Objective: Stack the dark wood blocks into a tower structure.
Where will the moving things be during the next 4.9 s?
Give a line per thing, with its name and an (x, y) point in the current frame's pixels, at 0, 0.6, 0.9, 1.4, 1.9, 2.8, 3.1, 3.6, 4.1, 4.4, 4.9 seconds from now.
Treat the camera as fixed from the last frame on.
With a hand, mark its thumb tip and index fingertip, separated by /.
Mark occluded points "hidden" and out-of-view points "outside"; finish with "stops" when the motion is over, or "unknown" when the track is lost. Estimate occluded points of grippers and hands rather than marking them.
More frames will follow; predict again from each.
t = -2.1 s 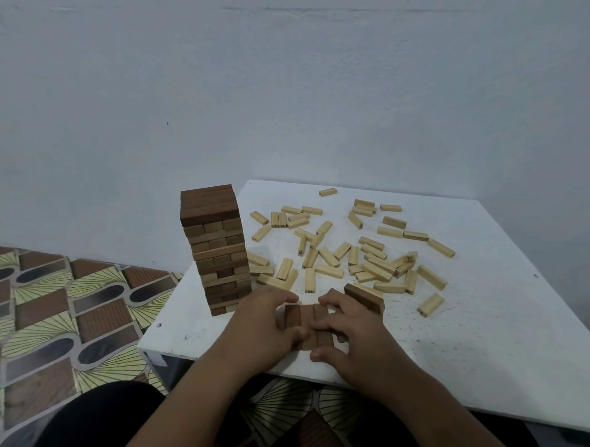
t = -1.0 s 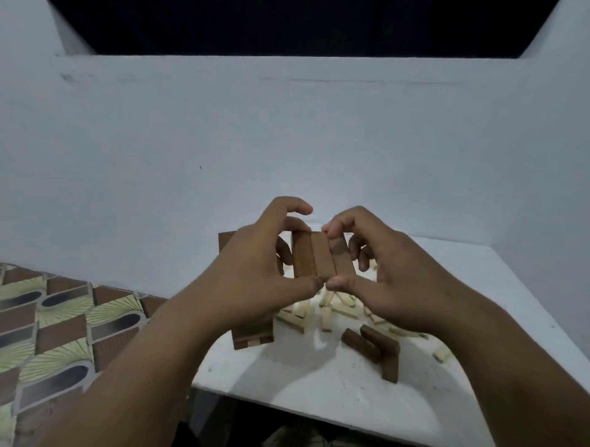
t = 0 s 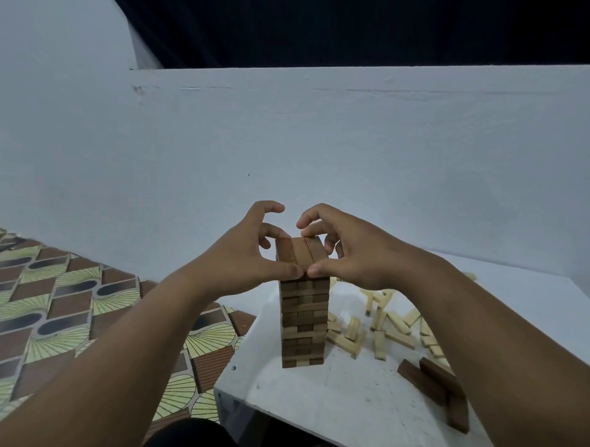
set of three dark wood blocks: (439, 387) (439, 387) (439, 387) (438, 385) (404, 390) (399, 395) (396, 399) (398, 401) (399, 406) (399, 405) (420, 358)
left hand: (302, 269)/(286, 209) (322, 272)/(316, 218) (417, 356)/(424, 313) (420, 395)/(440, 378) (385, 404)/(407, 396) (378, 405)/(397, 386) (374, 413)/(385, 387) (387, 418)/(389, 391) (380, 427)/(388, 400) (378, 428)/(386, 398) (399, 374)/(380, 334)
right hand: (305, 271)/(301, 227) (364, 281)/(365, 237) (426, 361)/(424, 331) (438, 397)/(435, 377) (409, 416)/(401, 401) (416, 417)/(407, 401) (416, 422)/(412, 414) (395, 439)/(411, 413) (423, 444)/(421, 397) (422, 445)/(422, 396) (446, 402)/(464, 364)

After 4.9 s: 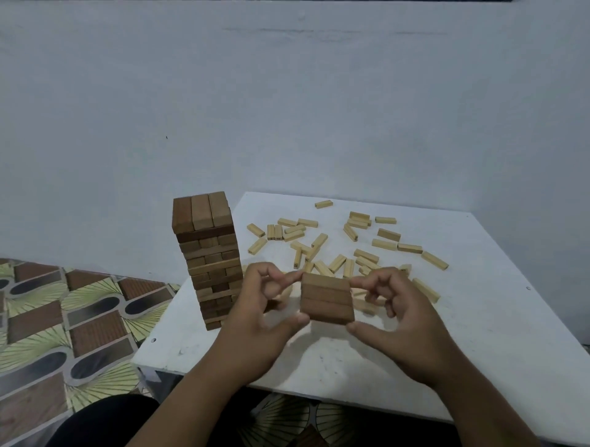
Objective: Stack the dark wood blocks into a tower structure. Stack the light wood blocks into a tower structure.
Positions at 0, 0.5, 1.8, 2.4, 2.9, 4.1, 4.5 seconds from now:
set of three dark wood blocks: (326, 298) (247, 179) (192, 200) (202, 203) stops
left hand: (306, 315)/(286, 282) (221, 201)/(173, 159) (112, 205)/(173, 183) (145, 237)/(162, 231) (163, 267)/(184, 246) (311, 300)/(318, 311) (373, 318)/(376, 297)
right hand: (350, 331)/(363, 296) (279, 206)/(300, 164) (235, 179)/(223, 177) (260, 229)/(253, 217) (258, 288)/(241, 278) (387, 320)/(378, 307) (424, 330)/(416, 312)

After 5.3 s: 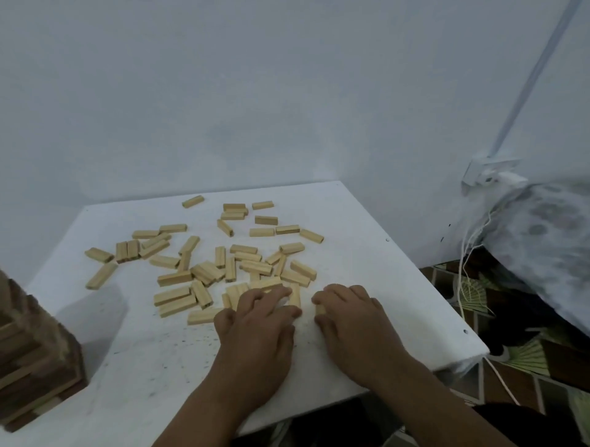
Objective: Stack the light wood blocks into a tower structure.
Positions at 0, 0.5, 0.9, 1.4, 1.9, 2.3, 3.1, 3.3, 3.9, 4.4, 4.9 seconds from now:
set of three light wood blocks: (307, 302) (362, 299) (366, 297) (372, 291) (367, 287) stops
left hand: (288, 320)/(303, 308) (335, 316)/(359, 302) (315, 284)/(327, 285) (318, 281)/(328, 278) (358, 291)/(356, 288) (362, 291)/(357, 286) (361, 286)/(357, 287) (338, 284)/(335, 289) (250, 324)/(259, 317) (279, 336)/(294, 330) (281, 333)/(293, 328)
right hand: (320, 315)/(310, 299) (373, 304)/(359, 290) (363, 300)/(354, 283) (375, 299)/(365, 285) (380, 292)/(372, 287) (368, 291)/(365, 301) (373, 297)/(368, 287) (357, 288)/(353, 278) (274, 301)/(265, 277) (304, 318)/(303, 315) (309, 330)/(296, 317)

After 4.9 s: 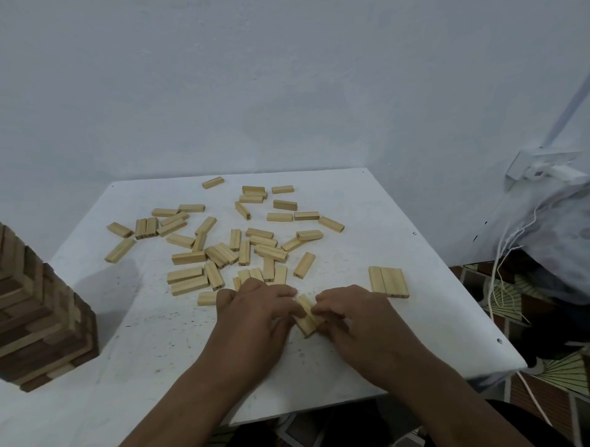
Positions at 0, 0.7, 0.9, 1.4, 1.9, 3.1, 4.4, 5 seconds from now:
set of three light wood blocks: (308, 315) (313, 317) (312, 316) (311, 317) (312, 317) (365, 275) (401, 274) (391, 275)
left hand: (292, 322)/(304, 318) (290, 324)/(304, 314) (291, 323)/(305, 314) (291, 330)/(302, 316) (294, 326)/(301, 316) (343, 291)/(337, 261) (380, 291)/(374, 253) (330, 273)/(332, 243)
right hand: (321, 322)/(308, 307) (326, 330)/(321, 318) (328, 322)/(320, 315) (304, 350)/(312, 317) (305, 346)/(311, 320) (371, 299)/(388, 259) (400, 293)/(418, 261) (360, 275)/(354, 253)

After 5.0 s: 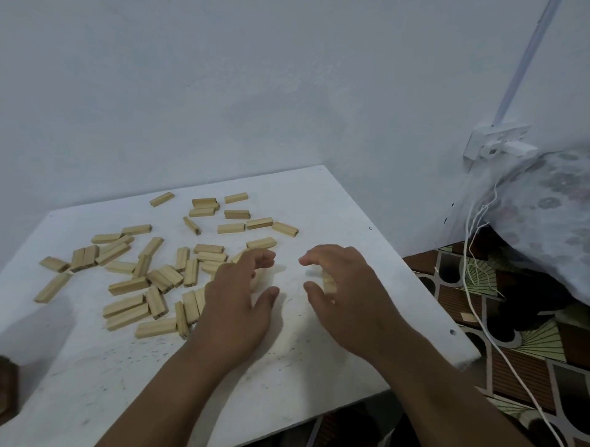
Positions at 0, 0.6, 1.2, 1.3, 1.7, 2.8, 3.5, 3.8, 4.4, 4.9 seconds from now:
set of three light wood blocks: hidden (221, 308) (248, 320) (248, 315) (262, 307) (255, 311) (257, 301) (263, 303) (319, 265) (344, 275)
left hand: (276, 285)/(274, 253) (197, 329)/(221, 318) (239, 344)/(246, 327) (237, 338)/(243, 325) (242, 324)/(254, 313) (255, 323)/(262, 303) (257, 316)/(261, 308) (263, 317)/(266, 309) (315, 277)/(316, 270) (339, 282)/(344, 279)
right hand: (306, 284)/(298, 261) (224, 324)/(225, 292) (262, 331)/(258, 311) (264, 320)/(263, 302) (289, 311)/(286, 296) (262, 319)/(262, 303) (269, 306)/(264, 306) (271, 306)/(268, 300) (334, 278)/(335, 273) (350, 288)/(351, 280)

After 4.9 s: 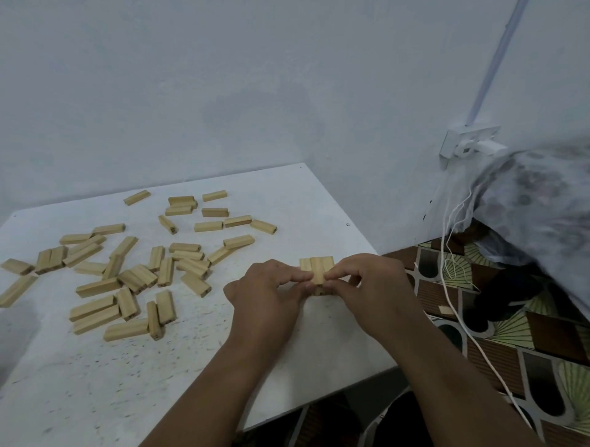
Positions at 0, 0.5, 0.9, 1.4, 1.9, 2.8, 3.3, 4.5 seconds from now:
set of three light wood blocks: hidden hidden hidden (226, 249) (226, 338) (215, 343) (213, 343) (218, 347)
left hand: (313, 277)/(317, 274) (308, 279)/(302, 261) (238, 252)/(233, 230) (205, 248)/(220, 239) (198, 338)/(219, 325) (194, 354)/(201, 348) (199, 348)/(202, 318) (208, 363)/(212, 346)
right hand: (325, 283)/(325, 276) (324, 278)/(328, 263) (267, 245)/(265, 237) (250, 249)/(236, 249) (249, 334)/(226, 311) (221, 372)/(215, 330) (220, 358)/(199, 315) (205, 384)/(219, 341)

